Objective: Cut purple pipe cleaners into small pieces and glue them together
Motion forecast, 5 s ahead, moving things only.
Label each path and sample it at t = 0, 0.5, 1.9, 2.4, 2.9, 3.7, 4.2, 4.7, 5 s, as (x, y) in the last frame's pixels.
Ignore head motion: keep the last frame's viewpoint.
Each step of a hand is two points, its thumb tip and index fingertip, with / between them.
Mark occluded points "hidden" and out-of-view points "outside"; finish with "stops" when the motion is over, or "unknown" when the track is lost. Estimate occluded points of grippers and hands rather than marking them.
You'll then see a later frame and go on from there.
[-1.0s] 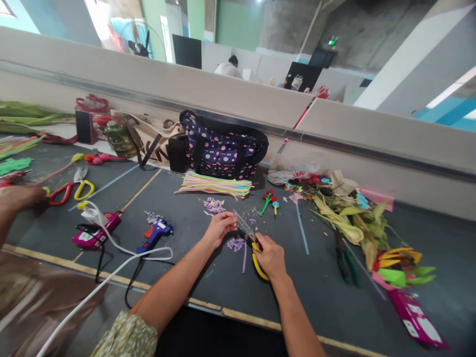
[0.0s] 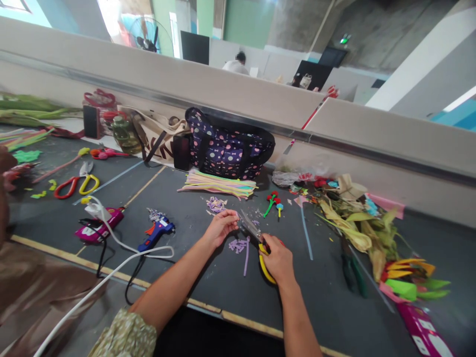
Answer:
scissors with yellow and red handles: (261, 242) (260, 242) (259, 241) (259, 242) (265, 240) (267, 240) stops
small purple pipe cleaner piece: (238, 217) (239, 217) (239, 220) (239, 221) (241, 220) (218, 206) hidden hidden hidden
left hand: (239, 218)/(236, 215) (238, 217)/(237, 214) (240, 221)/(237, 220) (240, 221)/(238, 219) (240, 220)/(239, 217) (217, 208)/(220, 205) (237, 232)/(241, 234) (235, 244)/(241, 244) (237, 234)/(240, 236)
right hand: (265, 250)/(261, 240) (265, 250)/(260, 240) (262, 248)/(258, 237) (262, 249)/(257, 240) (267, 248)/(265, 239) (270, 248)/(269, 240) stops

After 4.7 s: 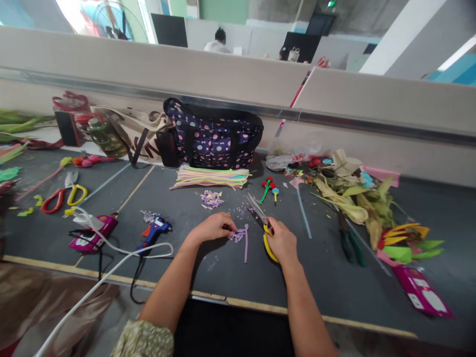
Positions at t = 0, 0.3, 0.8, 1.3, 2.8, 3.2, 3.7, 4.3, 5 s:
scissors with yellow and red handles: (266, 223) (266, 223) (266, 223) (264, 223) (262, 226) (259, 227) (255, 228) stops
small purple pipe cleaner piece: (234, 233) (234, 233) (232, 233) (232, 207) (226, 205) (228, 203) (231, 207) (231, 211) (233, 212)
left hand: (232, 234)/(238, 233) (233, 225)/(236, 226) (232, 235)/(235, 235) (232, 208)/(232, 209) (229, 206)/(224, 198) (228, 204)/(225, 199) (233, 208)/(232, 205) (234, 209)/(231, 210) (235, 210)/(233, 210)
right hand: (268, 233)/(266, 223) (268, 233)/(266, 223) (268, 232)/(266, 223) (267, 232)/(264, 222) (266, 233)/(263, 224) (263, 234)/(258, 225) (259, 235)/(254, 224) stops

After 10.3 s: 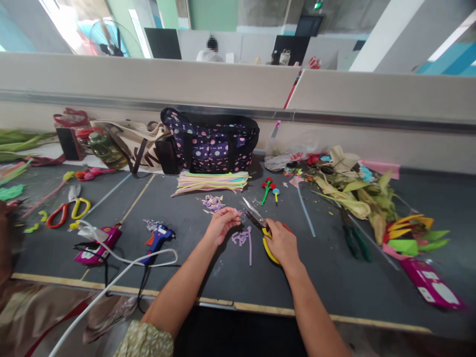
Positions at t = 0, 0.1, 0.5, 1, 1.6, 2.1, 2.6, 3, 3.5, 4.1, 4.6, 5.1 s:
right hand: (267, 235)/(265, 225) (267, 235)/(264, 225) (267, 235)/(265, 226) (266, 236)/(260, 226) (265, 236)/(259, 226) (264, 236)/(259, 227) (263, 237)/(258, 228) (263, 237)/(258, 231) (263, 237)/(258, 231) (262, 238)/(258, 233) (269, 235)/(267, 225) (266, 236)/(260, 228)

